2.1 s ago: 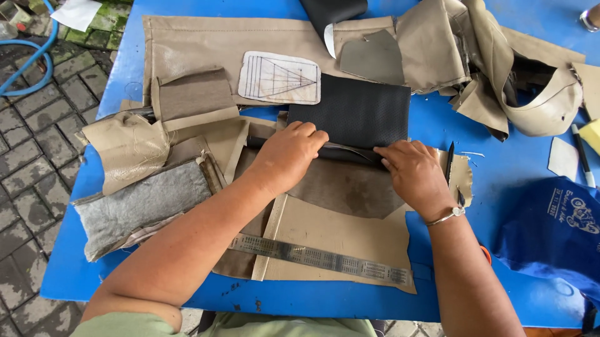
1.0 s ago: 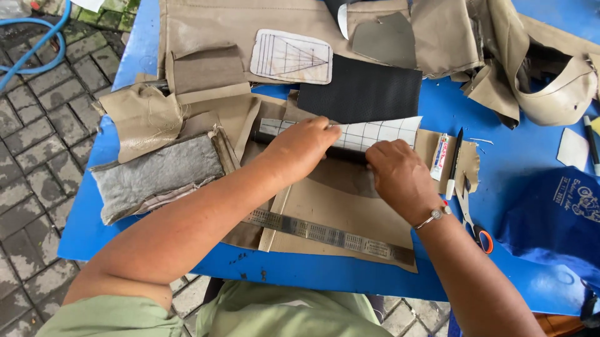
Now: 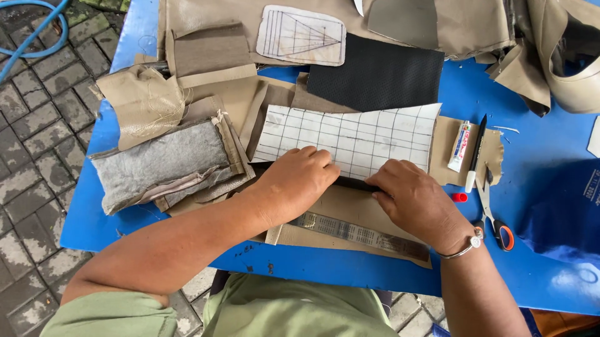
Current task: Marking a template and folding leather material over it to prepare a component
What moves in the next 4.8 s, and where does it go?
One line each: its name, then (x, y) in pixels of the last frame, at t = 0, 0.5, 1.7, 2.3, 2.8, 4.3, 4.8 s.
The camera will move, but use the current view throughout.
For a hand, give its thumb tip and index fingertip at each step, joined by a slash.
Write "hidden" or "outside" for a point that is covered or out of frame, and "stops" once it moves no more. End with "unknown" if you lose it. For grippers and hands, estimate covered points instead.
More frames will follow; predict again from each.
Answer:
black leather piece with white grid template backing: (347, 145) (336, 164) (351, 122) (355, 118) stops
left hand: (321, 180)/(324, 181) (350, 240)/(347, 213) (331, 178)/(332, 173) (328, 196)/(322, 193) (325, 198)/(321, 195) (325, 191)/(321, 193) (323, 186)/(318, 192)
right hand: (373, 195)/(371, 185) (381, 181)/(373, 186) (378, 181)/(375, 171) (374, 207)/(366, 195) (373, 203)/(363, 196) (372, 201)/(361, 195) (369, 197)/(362, 189)

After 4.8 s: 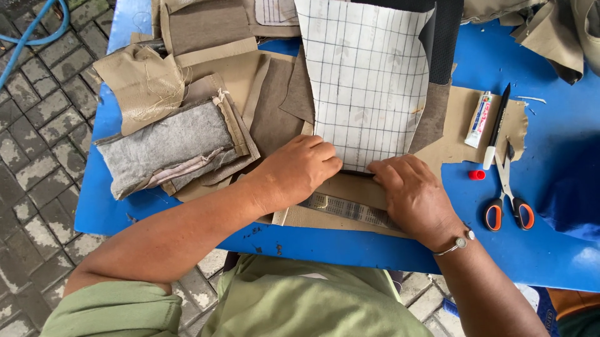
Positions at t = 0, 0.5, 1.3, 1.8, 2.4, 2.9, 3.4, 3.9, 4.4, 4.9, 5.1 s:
left hand: (330, 164)/(325, 171) (330, 165)/(328, 165) (326, 159)/(322, 165) (323, 156)/(322, 160) (327, 153)/(322, 154) (327, 153)/(323, 153) (329, 150)/(324, 153) (327, 152)/(324, 153) (331, 147)/(326, 146) (327, 144)/(326, 148) (326, 138)/(326, 145)
right hand: (379, 175)/(372, 166) (384, 178)/(371, 171) (379, 168)/(373, 166) (381, 166)/(377, 162) (378, 165)/(380, 163) (379, 162)/(378, 156) (383, 160)/(381, 156) (385, 159)/(379, 159) (385, 154)/(383, 149) (384, 150)/(381, 148) (385, 145)/(382, 143)

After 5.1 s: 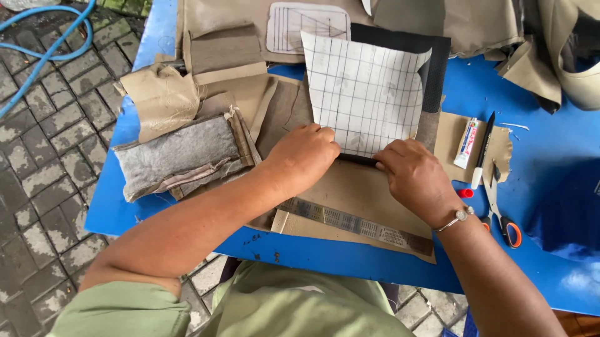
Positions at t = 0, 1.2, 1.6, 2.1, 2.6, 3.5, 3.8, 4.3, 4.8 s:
left hand: (326, 152)/(325, 159) (324, 153)/(329, 155) (329, 153)/(331, 156) (331, 150)/(332, 154) (330, 141)/(333, 144) (329, 145)/(329, 148) (331, 143)/(331, 146) (340, 148)/(333, 146) (337, 142)/(333, 138)
right hand: (379, 160)/(376, 158) (375, 164)/(372, 157) (380, 159)/(375, 153) (373, 156)/(370, 150) (377, 152)/(372, 140) (376, 156)/(375, 146) (376, 149)/(377, 144) (378, 153)/(381, 146) (382, 151)/(384, 141)

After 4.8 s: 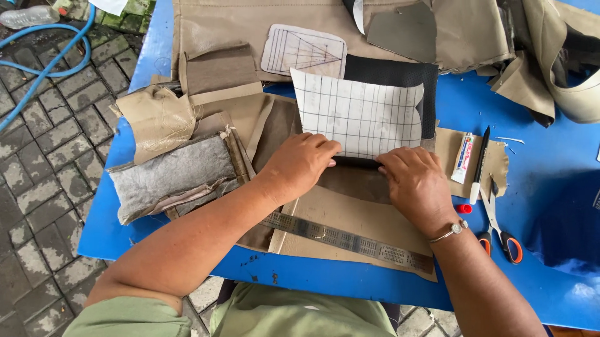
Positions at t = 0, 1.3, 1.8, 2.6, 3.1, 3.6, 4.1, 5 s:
left hand: (334, 161)/(330, 157) (333, 155)/(332, 151) (336, 154)/(329, 151) (333, 148)/(328, 147) (332, 150)/(330, 145) (328, 141)/(334, 136) (328, 143)/(328, 145) (334, 134)/(331, 130)
right hand: (380, 169)/(381, 159) (384, 163)/(385, 156) (384, 165)/(387, 152) (387, 163)/(389, 155) (389, 157)/(392, 144) (390, 151)/(389, 143) (389, 151)/(391, 146) (389, 145)/(391, 134)

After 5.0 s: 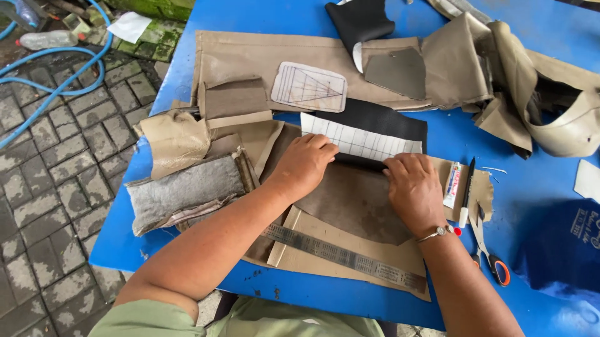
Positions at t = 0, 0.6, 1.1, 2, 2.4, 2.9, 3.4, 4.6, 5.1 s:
black leather piece with white grid template backing: (361, 145) (361, 146) (363, 157) (360, 154) (360, 157) (362, 161) (361, 173) (367, 199) (367, 207)
left hand: (335, 159)/(333, 155) (332, 155)/(330, 149) (334, 164)/(331, 161) (334, 155)/(330, 150) (337, 148)/(333, 144) (332, 166)/(338, 162) (322, 195)/(329, 187) (330, 268)/(326, 246) (322, 275)/(324, 244)
right hand: (385, 171)/(386, 161) (386, 171)/(389, 157) (388, 177)/(392, 169) (385, 169)/(390, 152) (386, 165)/(387, 147) (386, 181)/(383, 164) (379, 208)/(376, 192) (344, 271)/(353, 253) (336, 289)/(333, 268)

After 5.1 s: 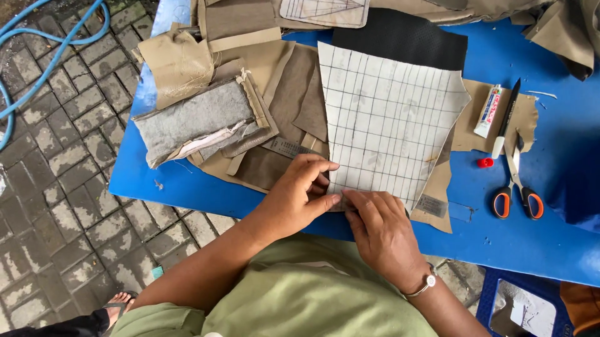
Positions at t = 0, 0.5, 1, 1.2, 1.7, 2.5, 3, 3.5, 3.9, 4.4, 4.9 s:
black leather piece with white grid template backing: (386, 126) (386, 129) (388, 127) (387, 126) (388, 126) (393, 127) (402, 134) (400, 133) (403, 135) (401, 133) (400, 142)
left hand: (335, 199)/(337, 169) (335, 218)/(332, 187) (343, 215)/(338, 186) (345, 197)/(349, 181) (338, 174)/(332, 137) (332, 137)/(342, 109) (366, 132)/(370, 79) (361, 139)/(364, 104) (365, 167)/(363, 94) (354, 177)/(363, 95) (352, 178)/(359, 100)
right hand: (349, 213)/(346, 192) (361, 225)/(354, 217) (358, 222)/(353, 214) (350, 225)/(354, 217) (349, 215)/(347, 195) (358, 214)/(346, 201) (358, 212)/(348, 205) (354, 214)/(346, 206) (350, 216)/(344, 207) (348, 234)/(341, 205) (419, 192)/(447, 173)

